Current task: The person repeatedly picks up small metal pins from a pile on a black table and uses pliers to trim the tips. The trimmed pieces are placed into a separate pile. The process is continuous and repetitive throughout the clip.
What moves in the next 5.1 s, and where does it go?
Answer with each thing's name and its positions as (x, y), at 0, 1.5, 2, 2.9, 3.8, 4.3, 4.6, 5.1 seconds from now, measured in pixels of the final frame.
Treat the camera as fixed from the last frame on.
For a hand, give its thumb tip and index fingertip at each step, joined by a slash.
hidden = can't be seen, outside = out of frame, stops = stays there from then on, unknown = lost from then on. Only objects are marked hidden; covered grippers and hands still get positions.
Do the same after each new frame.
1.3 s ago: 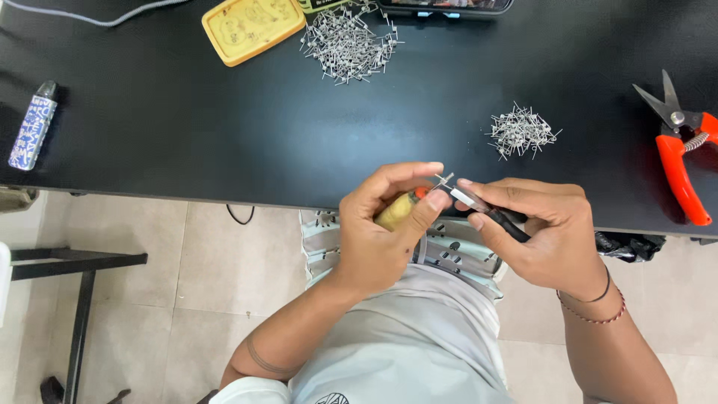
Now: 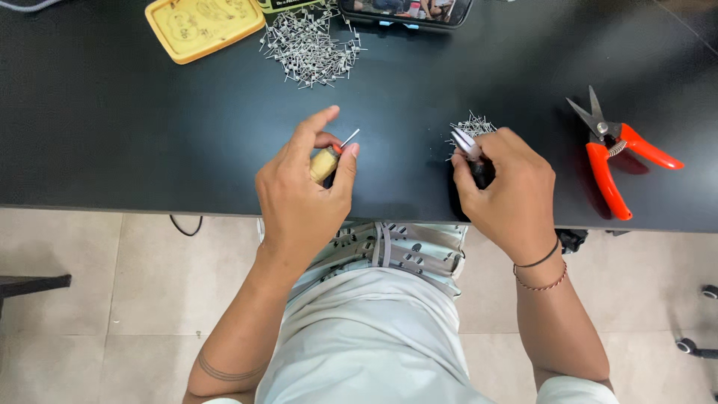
black-handled pliers: (477, 164) (445, 212) (442, 213) (442, 208) (444, 205) (450, 207) (456, 211) (456, 216)
wooden-handled awl tool: (329, 159) (347, 204) (352, 200) (352, 190) (366, 186) (362, 185) (369, 196) (368, 197)
small metal pin: hidden (393, 177) (398, 180) (389, 160) (395, 162) (397, 165) (403, 174) (407, 185)
left hand: (351, 146)/(334, 113) (382, 183)/(388, 177) (388, 180)/(397, 198) (389, 186)/(389, 160) (386, 165)/(390, 155) (391, 178)/(394, 160) (403, 188)/(394, 164) (390, 197)/(405, 185)
right hand: (463, 154)/(479, 172) (426, 209)/(424, 178) (423, 211)/(422, 181) (421, 207)/(420, 176) (426, 208)/(424, 177) (430, 209)/(426, 181) (434, 211)/(431, 182) (431, 216)/(429, 189)

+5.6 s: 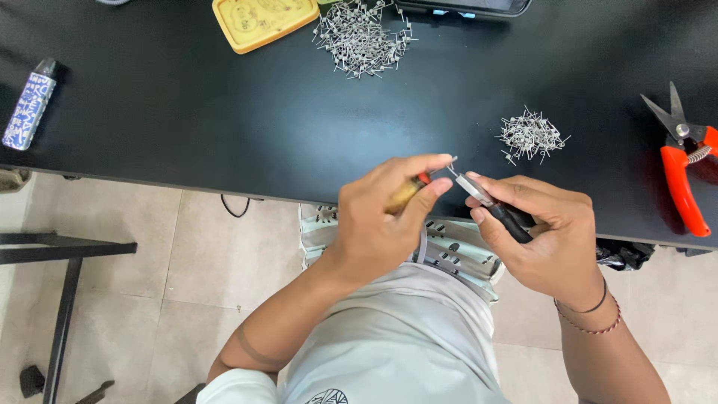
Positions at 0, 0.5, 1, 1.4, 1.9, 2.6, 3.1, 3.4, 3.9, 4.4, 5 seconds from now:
black-handled pliers: (497, 208) (499, 212) (503, 213) (499, 212) (494, 212) (505, 237) (511, 307) (537, 238) (533, 168) (564, 193) (509, 208)
wooden-handled awl tool: (408, 191) (406, 195) (402, 193) (400, 192) (400, 195) (401, 220) (413, 296) (392, 231) (371, 162) (433, 218) (407, 192)
small metal pin: (451, 167) (451, 173) (441, 171) (440, 173) (441, 178) (450, 220) (436, 318) hidden hidden hidden hidden
small metal pin: hidden hidden hidden hidden hidden hidden hidden hidden hidden (504, 184) (456, 171)
left hand: (443, 183)/(446, 160) (446, 185)/(449, 150) (431, 172)/(432, 155) (438, 183)/(440, 164) (441, 188)/(440, 178) (439, 214)/(441, 219) (438, 314)/(451, 296) (403, 145)/(376, 180) (395, 149)/(387, 120) (467, 209)/(481, 181) (451, 182)/(453, 165)
right hand: (473, 208)/(471, 178) (474, 210)/(471, 182) (481, 207)/(481, 176) (479, 204)/(479, 174) (472, 208)/(471, 177) (482, 239)/(480, 200) (494, 307)/(495, 274) (526, 223)/(527, 204) (518, 159)/(525, 162) (509, 179)/(513, 185) (491, 215)/(489, 182)

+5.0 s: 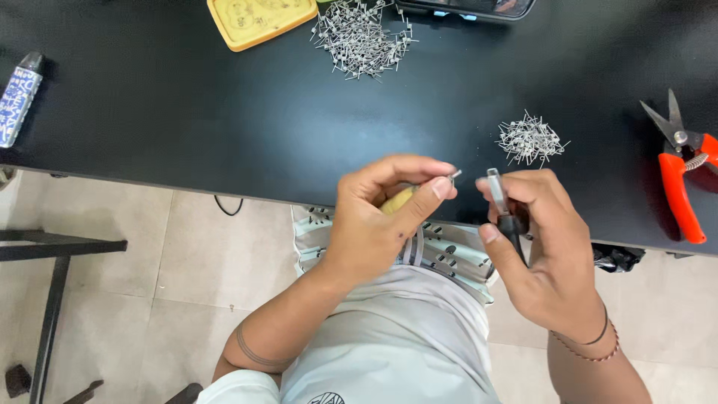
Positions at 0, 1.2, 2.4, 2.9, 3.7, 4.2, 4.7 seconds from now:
black-handled pliers: (505, 215) (489, 218) (486, 207) (490, 209) (496, 213) (500, 219) (538, 221)
wooden-handled awl tool: (402, 199) (397, 200) (410, 186) (416, 179) (409, 196) (410, 207) (419, 211)
small metal pin: (452, 177) (445, 186) (444, 160) (446, 161) (451, 173) (454, 182) (441, 168)
left hand: (446, 189)/(449, 171) (436, 184)/(429, 198) (431, 169)/(439, 155) (428, 162)/(439, 153) (443, 188)/(445, 168) (449, 197)/(450, 174) (428, 178)/(438, 168)
right hand: (486, 223)/(485, 188) (469, 222)/(465, 183) (466, 211)/(464, 175) (470, 211)/(467, 179) (471, 212)/(468, 183) (475, 217)/(471, 185) (514, 219)/(516, 183)

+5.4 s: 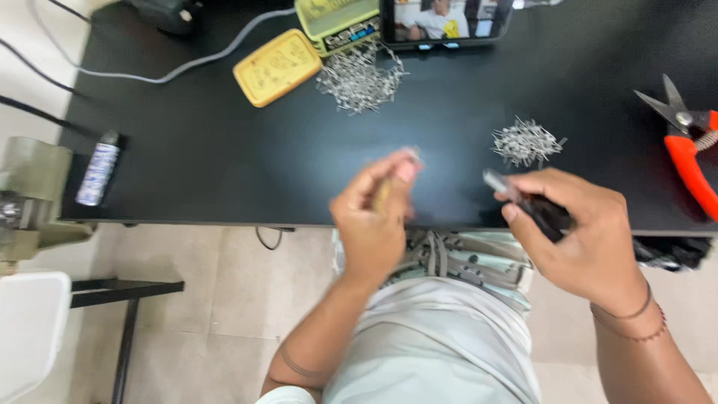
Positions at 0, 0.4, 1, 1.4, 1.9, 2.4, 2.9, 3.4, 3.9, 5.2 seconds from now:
black-handled pliers: (524, 204) (550, 178) (522, 190) (549, 196) (530, 198) (480, 217) (471, 219) (468, 217) (479, 217) (476, 211)
wooden-handled awl tool: (384, 195) (364, 166) (366, 183) (424, 234) (428, 232) (382, 214) (385, 217) (385, 215) (380, 211) (394, 196)
small metal pin: hidden hidden (493, 189) (500, 197) (476, 202) (416, 190) (422, 194) (423, 192) (419, 186) (421, 173)
left hand: (405, 168)/(407, 154) (383, 149)/(351, 104) (388, 170)/(377, 142) (458, 236)/(465, 196) (458, 226)/(464, 197) (411, 196)/(406, 184) (418, 203)/(418, 193) (413, 190)/(408, 204) (408, 191)/(419, 182) (414, 181)/(409, 166)
right hand: (508, 203)/(505, 189) (543, 173)/(534, 182) (504, 182)/(519, 197) (501, 192)/(509, 198) (470, 209)/(487, 203) (465, 227)/(455, 191) (449, 223)/(445, 191) (452, 227)/(446, 192) (459, 220)/(455, 189) (460, 219)/(454, 188)

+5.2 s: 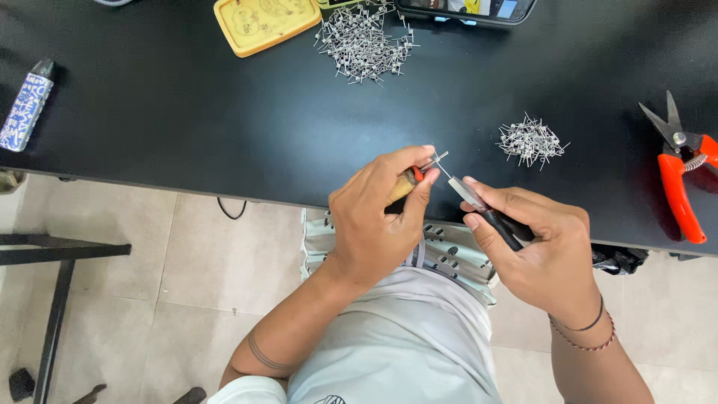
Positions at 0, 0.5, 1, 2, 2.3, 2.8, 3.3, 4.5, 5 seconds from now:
black-handled pliers: (487, 210) (489, 213) (493, 216) (495, 217) (497, 216) (499, 216) (515, 216) (511, 174) (546, 178)
wooden-handled awl tool: (405, 184) (402, 189) (407, 196) (417, 210) (409, 202) (412, 205) (398, 196) (383, 174) (419, 214)
small metal pin: (436, 162) (437, 166) (444, 176) (453, 180) (449, 179) (453, 180) (448, 173) hidden hidden
left hand: (429, 170)/(428, 153) (434, 182)/(424, 159) (428, 189)/(441, 177) (449, 191)/(447, 180) (447, 195)/(445, 176) (454, 198)/(451, 171) (436, 179)/(444, 172) (417, 174)/(409, 133) (456, 218)/(463, 182)
right hand: (468, 217)/(467, 183) (468, 217)/(466, 183) (469, 220)/(469, 188) (473, 220)/(471, 188) (472, 220)/(470, 189) (475, 217)/(475, 188) (493, 219)/(493, 182) (498, 166)/(491, 169) (501, 179)/(504, 182)

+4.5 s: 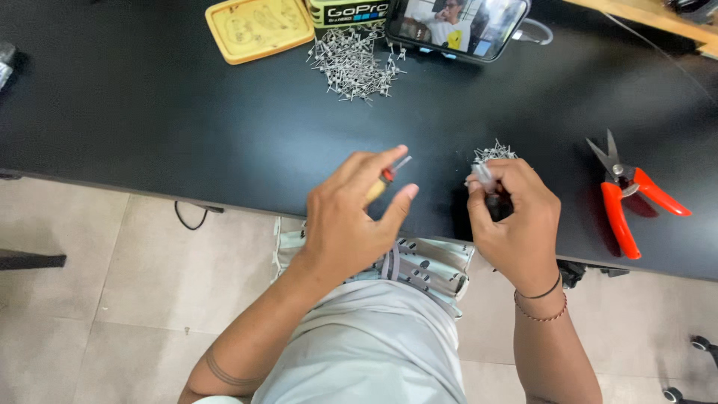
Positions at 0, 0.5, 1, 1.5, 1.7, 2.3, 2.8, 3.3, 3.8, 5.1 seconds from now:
black-handled pliers: (491, 191) (522, 196) (523, 224) (507, 260) (499, 271) (526, 228) (524, 248) (516, 220) (475, 216) (472, 215)
wooden-handled awl tool: (379, 185) (413, 224) (422, 231) (421, 233) (418, 232) (422, 228) (411, 225) (399, 199) (395, 205) (394, 196)
small metal pin: hidden (479, 196) (473, 198) (475, 209) (473, 208) (475, 206) (459, 212) (445, 180) (445, 185) (435, 171)
left hand: (411, 187)/(406, 148) (448, 229)/(454, 196) (463, 224)/(471, 199) (465, 225)/(471, 202) (461, 229)/(468, 206) (462, 221)/(472, 201) (455, 222)/(458, 210) (438, 183)/(442, 179) (435, 190)/(438, 184) (430, 193)/(436, 171)
right hand: (480, 183)/(474, 186) (483, 195)/(486, 198) (473, 197)/(480, 201) (482, 205)/(468, 226) (484, 214)/(472, 238) (466, 210)/(490, 207) (469, 221)/(485, 211) (493, 224)/(504, 173) (458, 220)/(463, 184) (452, 212)/(458, 178)

